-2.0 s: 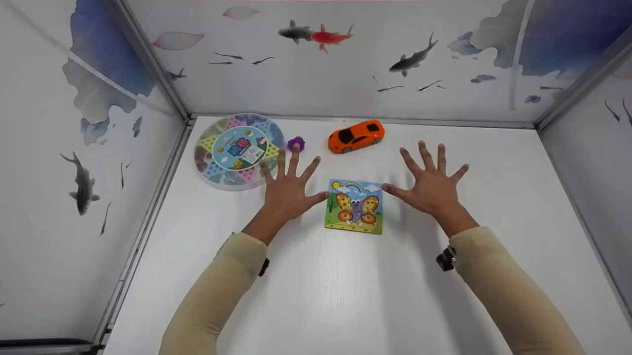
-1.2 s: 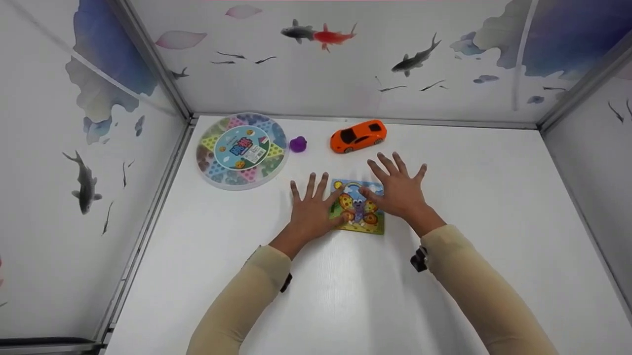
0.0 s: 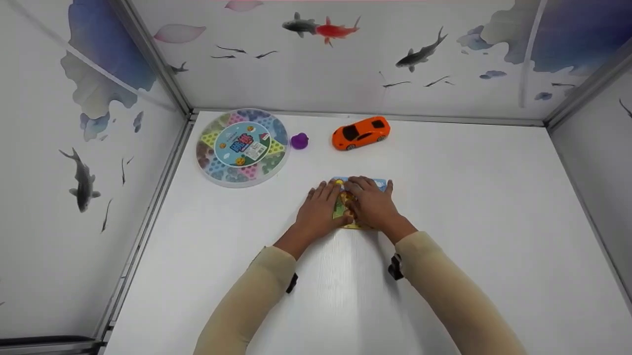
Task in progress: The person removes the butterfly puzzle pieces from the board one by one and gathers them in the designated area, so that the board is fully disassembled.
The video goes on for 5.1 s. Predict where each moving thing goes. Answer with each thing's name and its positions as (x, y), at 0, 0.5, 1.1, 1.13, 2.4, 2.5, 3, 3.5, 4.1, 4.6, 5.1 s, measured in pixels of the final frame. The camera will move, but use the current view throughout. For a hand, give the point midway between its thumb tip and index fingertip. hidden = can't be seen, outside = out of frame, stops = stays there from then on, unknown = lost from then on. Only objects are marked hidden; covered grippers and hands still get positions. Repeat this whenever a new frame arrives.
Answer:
jigsaw piece with yellow sun: (341, 183) (341, 183) (340, 183) (340, 183) (341, 183) (341, 183) (341, 183) (343, 184) (361, 184) (387, 184) (399, 186)
right hand: (350, 194) (351, 193) (348, 193) (348, 193) (348, 191) (348, 191) (345, 189) (344, 190) (364, 192) (389, 194) (402, 195)

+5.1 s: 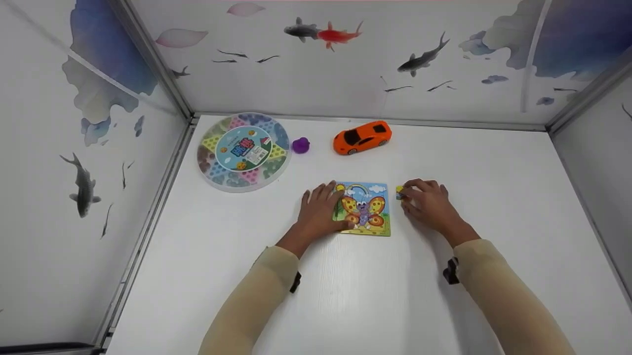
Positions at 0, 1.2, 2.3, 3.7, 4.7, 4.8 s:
right hand: (404, 200) (392, 197) (362, 196) stops

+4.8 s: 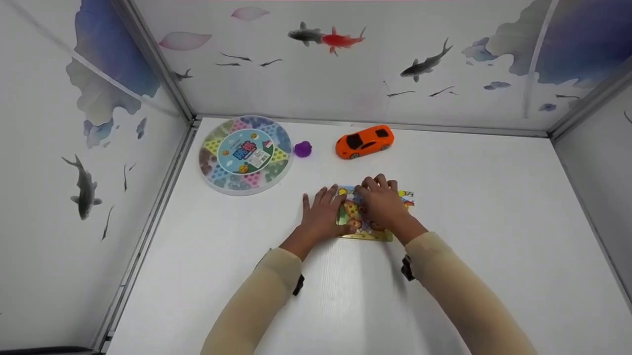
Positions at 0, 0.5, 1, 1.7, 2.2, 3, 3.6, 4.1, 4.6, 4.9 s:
jigsaw piece with rainbow: (358, 194) (365, 195) (389, 196) (422, 197) (426, 199) stops
right hand: (362, 201) (370, 201) (391, 199) (426, 199) (430, 202) (427, 201) (419, 201) (385, 204) (380, 200) (378, 200)

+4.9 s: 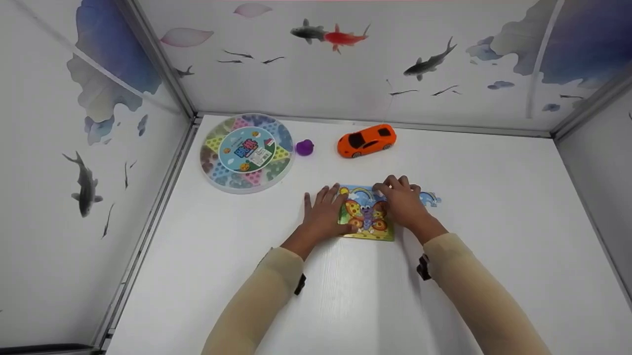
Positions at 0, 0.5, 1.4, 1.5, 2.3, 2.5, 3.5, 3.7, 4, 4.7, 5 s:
jigsaw piece with cloud and wing tip: (378, 194) (378, 194) (377, 195) (376, 195) (384, 197) (390, 197) (426, 199) (435, 199) (444, 201) stops
right hand: (380, 199) (377, 198) (377, 203) (376, 203) (383, 208) (389, 208) (425, 206) (433, 205) (443, 206) (450, 210) (449, 210)

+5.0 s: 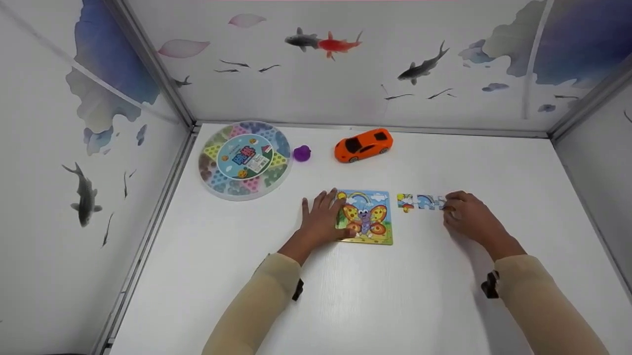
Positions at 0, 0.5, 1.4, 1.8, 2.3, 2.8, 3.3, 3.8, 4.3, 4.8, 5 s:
right hand: (447, 212) (447, 212) (400, 212) (367, 217) (349, 216) (344, 214) (345, 213) (345, 211) (342, 218) (349, 214) (355, 214)

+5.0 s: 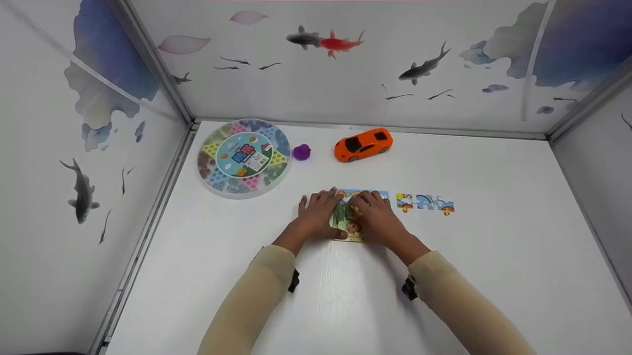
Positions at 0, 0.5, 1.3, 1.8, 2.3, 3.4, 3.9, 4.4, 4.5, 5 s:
jigsaw piece with tree and yellow wing: (350, 212) (376, 214) (405, 220) (406, 221) (405, 221) hidden (412, 222) stops
right hand: (355, 213) (378, 215) (407, 223) (408, 228) (409, 227) (375, 222) (364, 216) (361, 215) stops

